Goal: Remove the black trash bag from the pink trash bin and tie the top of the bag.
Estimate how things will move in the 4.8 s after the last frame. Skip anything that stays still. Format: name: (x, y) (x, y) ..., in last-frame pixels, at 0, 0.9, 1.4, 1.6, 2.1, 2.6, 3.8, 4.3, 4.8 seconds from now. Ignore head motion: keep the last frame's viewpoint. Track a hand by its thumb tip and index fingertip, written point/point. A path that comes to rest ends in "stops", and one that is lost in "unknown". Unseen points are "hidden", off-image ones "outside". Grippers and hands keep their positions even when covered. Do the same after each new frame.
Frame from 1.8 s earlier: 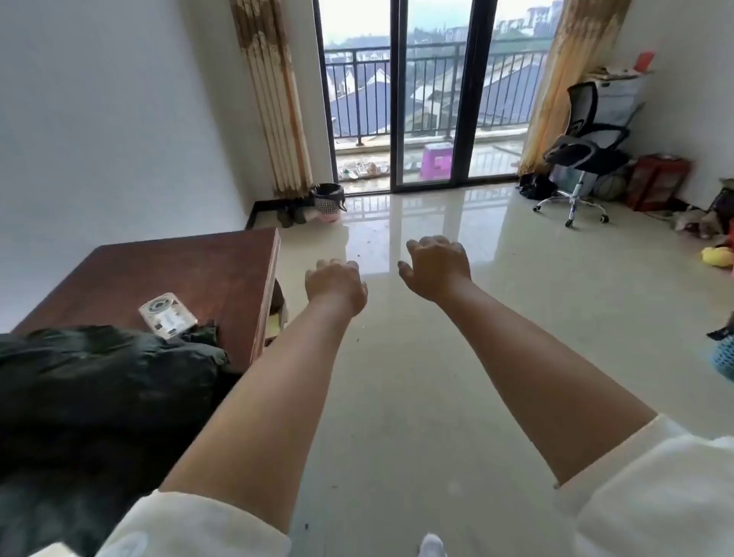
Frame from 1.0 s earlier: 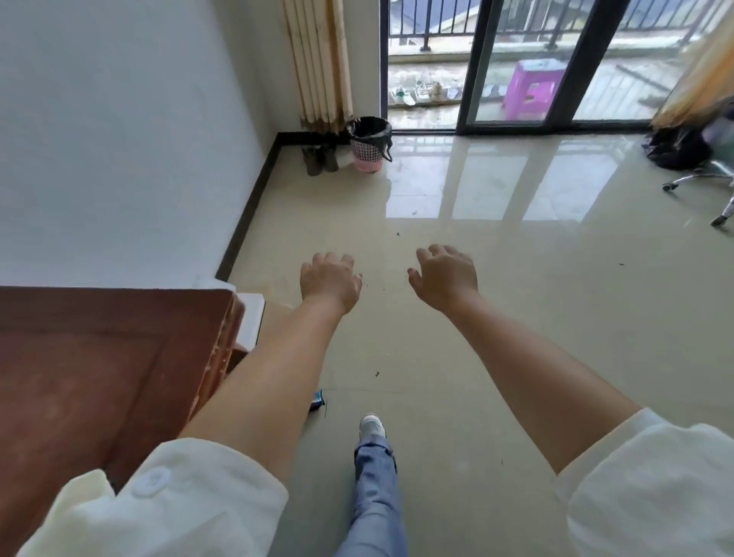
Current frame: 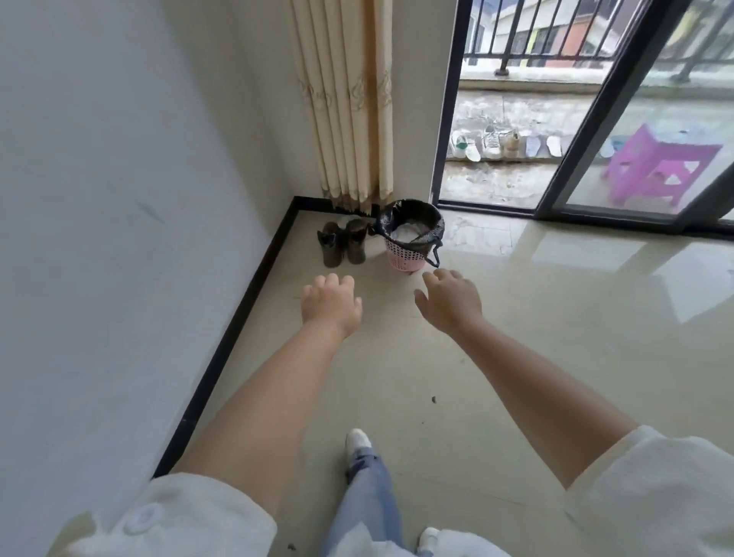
left hand: (356, 295)/(343, 286) (377, 163)/(374, 165) (385, 217)/(379, 221) (390, 237)/(387, 239) (396, 239)/(392, 239) (390, 227)/(389, 228) (378, 213)/(379, 208) (376, 209)/(377, 208) (395, 195)/(391, 193)
right hand: (419, 289)/(429, 280) (418, 180)/(423, 185) (399, 234)/(407, 233) (399, 251)/(405, 249) (403, 239)/(407, 243) (400, 237)/(411, 236) (440, 229)/(440, 230) (444, 215)/(446, 212) (433, 194)/(433, 194)

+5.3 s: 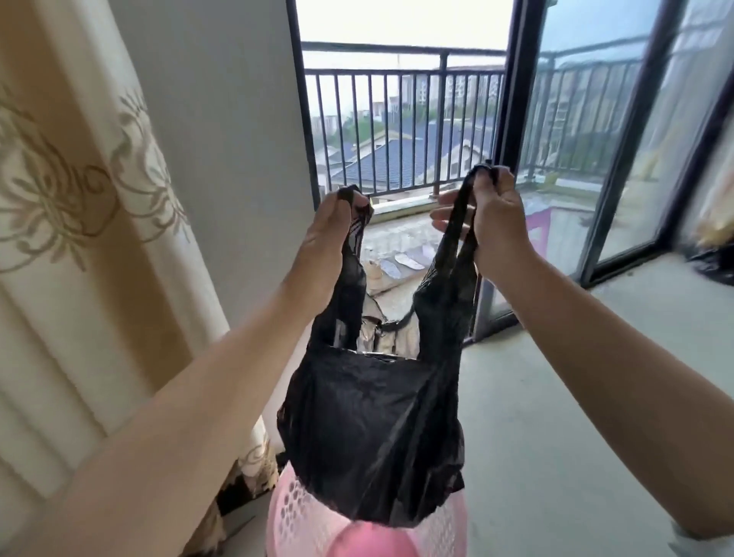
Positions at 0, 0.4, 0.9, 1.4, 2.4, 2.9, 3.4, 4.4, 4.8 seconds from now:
black trash bag: (374, 419) (530, 385) (559, 511) (562, 509) (568, 548) (577, 554) outside outside outside
left hand: (343, 201)/(368, 205) (484, 206)/(503, 215) (522, 420)/(525, 407) (531, 430)/(509, 407) (510, 419)/(513, 446) (533, 435)/(547, 459) (517, 510)/(529, 522) (565, 496)/(573, 539) (555, 505)/(554, 475)
right hand: (477, 173)/(469, 180) (650, 171)/(650, 184) (627, 406)/(635, 424) (627, 438)/(625, 443) (639, 482)/(657, 493) (672, 483)/(652, 481) (601, 494)/(621, 522) (584, 546)/outside (604, 513)/(606, 504)

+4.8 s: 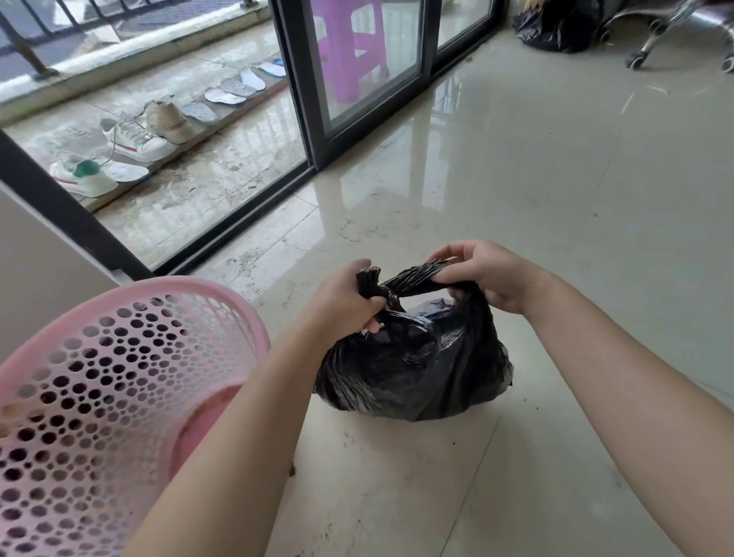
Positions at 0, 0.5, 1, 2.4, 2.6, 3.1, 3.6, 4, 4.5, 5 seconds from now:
black trash bag: (415, 362) (416, 355) (422, 344) (422, 393) (424, 393) (438, 392) (426, 422) (428, 432) (455, 412) (475, 413)
left hand: (379, 294)/(379, 263) (358, 280)/(368, 270) (304, 231)/(333, 238) (380, 317)/(375, 331) (365, 305)/(377, 309) (433, 309)/(436, 325) (438, 370)/(390, 338) (423, 343)/(400, 344) (429, 315)/(443, 321) (431, 309)/(437, 330)
right hand: (428, 280)/(427, 268) (443, 238)/(433, 254) (492, 214)/(493, 222) (477, 422)/(502, 401) (477, 414)/(507, 402) (491, 319)/(504, 320) (486, 323)/(475, 327) (500, 287)/(494, 269) (466, 324)/(449, 330) (473, 304)/(487, 297)

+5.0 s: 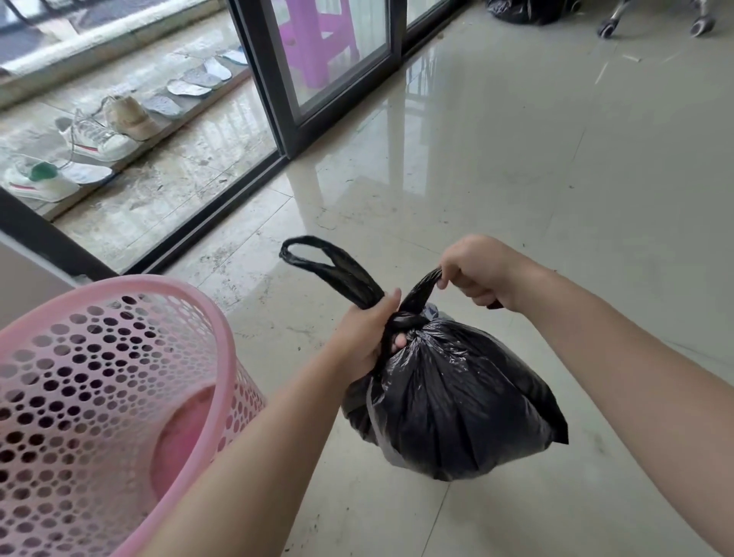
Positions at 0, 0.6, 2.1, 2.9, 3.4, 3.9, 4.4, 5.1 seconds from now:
black trash bag: (450, 393) (381, 343) (422, 383) (426, 391) (431, 389) (426, 397) (417, 412) (422, 409)
left hand: (402, 290)/(408, 311) (371, 314)/(375, 308) (360, 320)/(370, 303) (379, 336)/(374, 327) (385, 333)/(387, 312) (377, 348)/(372, 340) (346, 349)/(348, 366) (370, 284)/(354, 291)
right hand: (443, 282)/(455, 273) (438, 319)/(424, 330) (422, 335)/(415, 339) (431, 353)/(424, 359) (434, 351)/(426, 353) (402, 323)/(364, 323) (424, 361)/(418, 362) (449, 341)/(434, 343)

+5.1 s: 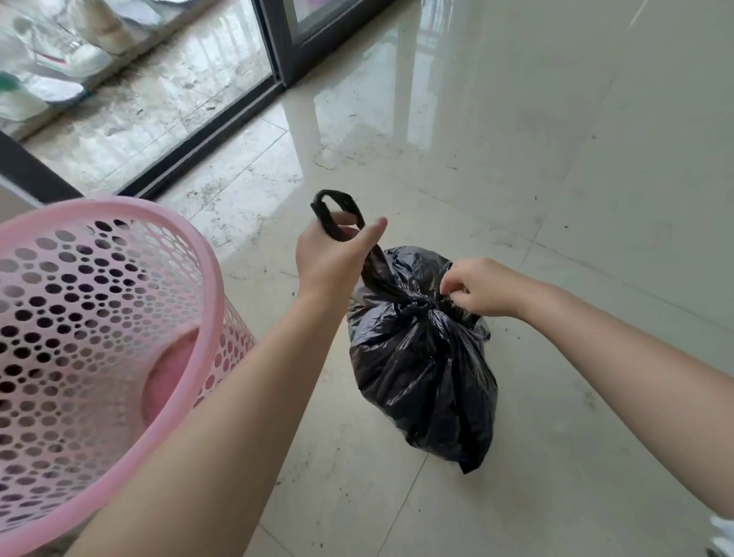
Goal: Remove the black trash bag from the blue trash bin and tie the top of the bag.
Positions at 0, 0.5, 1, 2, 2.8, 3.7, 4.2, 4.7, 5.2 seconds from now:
black trash bag: (422, 354) (439, 355) hidden hidden outside outside outside stops
left hand: (377, 218)/(359, 223) (510, 88)/(496, 118) unknown
right hand: (455, 288)/(437, 290) (673, 135)/(628, 118) unknown

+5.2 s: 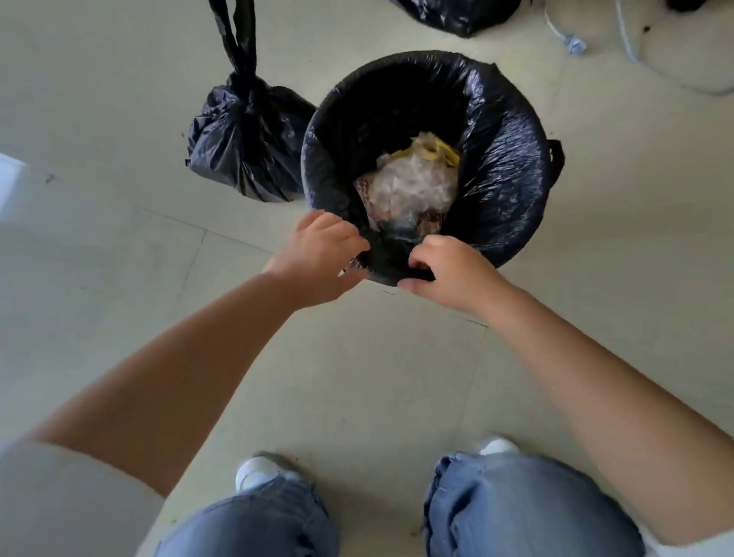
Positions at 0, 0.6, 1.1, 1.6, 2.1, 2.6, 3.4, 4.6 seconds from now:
black trash bag: (427, 167) (429, 166) (424, 164) (432, 179) (425, 172) (423, 179) (428, 177) (414, 191)
left hand: (371, 268)/(366, 252) (371, 173)/(366, 181) (328, 187)/(339, 164) (352, 151)/(351, 158) (278, 155)/(245, 158) outside outside (337, 133)/(335, 171)
right hand: (395, 283)/(405, 264) (419, 202)/(427, 212) (478, 221)/(484, 201) (551, 129)/(559, 165) (575, 147)/(573, 158) outside outside (427, 83)/(474, 17)

